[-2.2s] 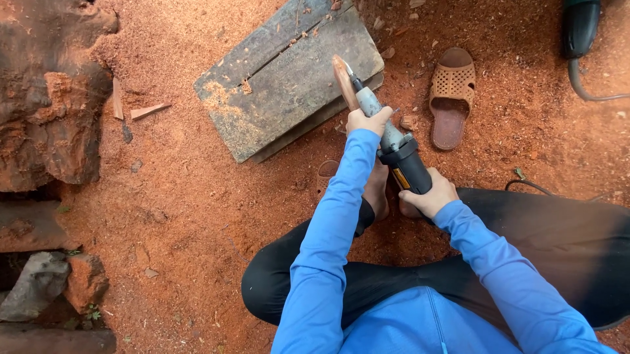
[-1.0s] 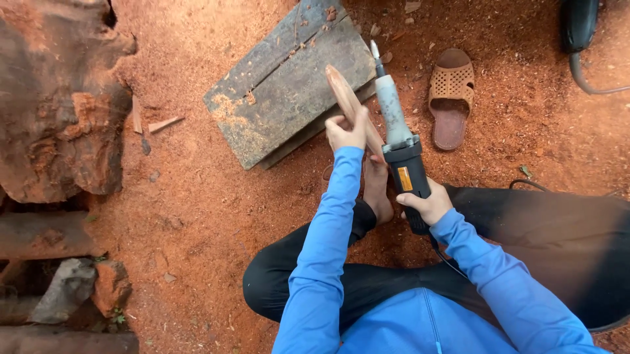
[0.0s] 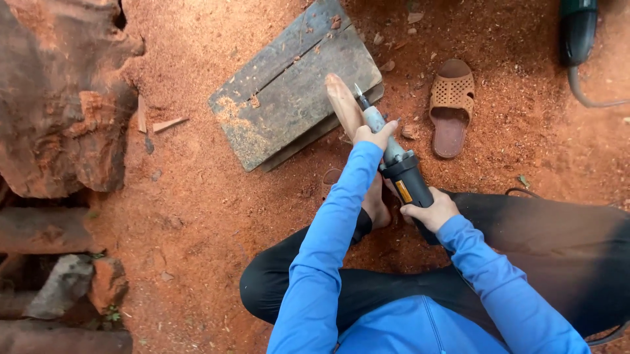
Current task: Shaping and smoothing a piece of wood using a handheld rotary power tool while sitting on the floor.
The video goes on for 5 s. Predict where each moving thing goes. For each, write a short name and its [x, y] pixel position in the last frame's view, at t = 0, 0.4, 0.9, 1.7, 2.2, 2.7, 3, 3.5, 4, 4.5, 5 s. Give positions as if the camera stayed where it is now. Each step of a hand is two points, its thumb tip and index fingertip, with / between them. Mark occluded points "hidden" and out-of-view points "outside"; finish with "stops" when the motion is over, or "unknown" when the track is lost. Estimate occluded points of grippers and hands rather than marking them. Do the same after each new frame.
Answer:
left hand: [402, 124]/[376, 132] [398, 119]/[374, 128] [395, 120]/[376, 125] [391, 119]/[385, 123] [387, 120]/[382, 123] [385, 121]/[381, 124] [386, 120]/[382, 124] [381, 120]/[378, 123] stops
right hand: [399, 209]/[416, 201] [403, 202]/[421, 193] [402, 202]/[420, 190] [403, 199]/[423, 187] [404, 196]/[423, 186] [405, 195]/[425, 184] [405, 194]/[426, 182] [404, 193]/[425, 177] [403, 194]/[424, 176] [402, 195]/[422, 177] [387, 208]/[403, 203]

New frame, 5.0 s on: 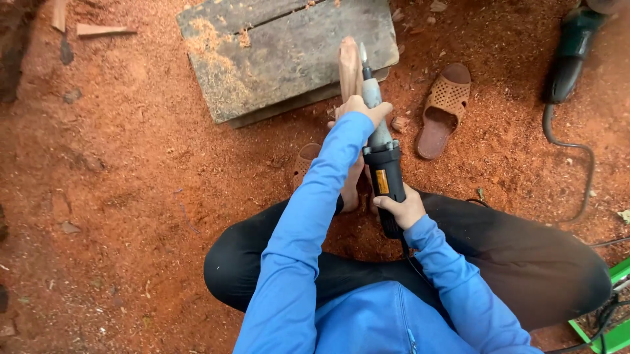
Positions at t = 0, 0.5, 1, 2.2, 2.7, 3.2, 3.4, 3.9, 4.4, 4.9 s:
gray and black rotary power tool: [381, 148] [390, 141] [388, 139] [420, 159] [412, 157] [416, 149] [415, 149] [406, 155] [397, 155] [399, 162]
long tapered piece of wood: [350, 91] [353, 90] [350, 87] [356, 100] [361, 102] [354, 101] [351, 103] [358, 105] [358, 98] [379, 92]
left hand: [389, 109]/[367, 109] [394, 97]/[364, 95] [394, 98]/[373, 99] [359, 119]/[348, 102] [369, 118]/[349, 114] [377, 115]/[344, 112] [372, 117]/[344, 107] [370, 119]/[347, 111] [372, 117]/[344, 107] [425, 121]/[396, 122]
right hand: [367, 199]/[381, 196] [387, 189]/[400, 184] [383, 189]/[400, 180] [402, 218]/[402, 212] [396, 213]/[396, 211] [398, 207]/[397, 203] [397, 208]/[397, 202] [390, 209]/[394, 207] [387, 209]/[394, 206] [380, 213]/[390, 210]

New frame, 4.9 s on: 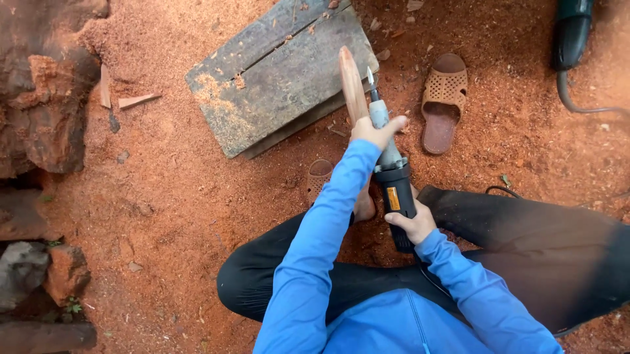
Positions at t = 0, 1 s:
right hand: [381, 217]/[392, 213] [388, 210]/[403, 202]

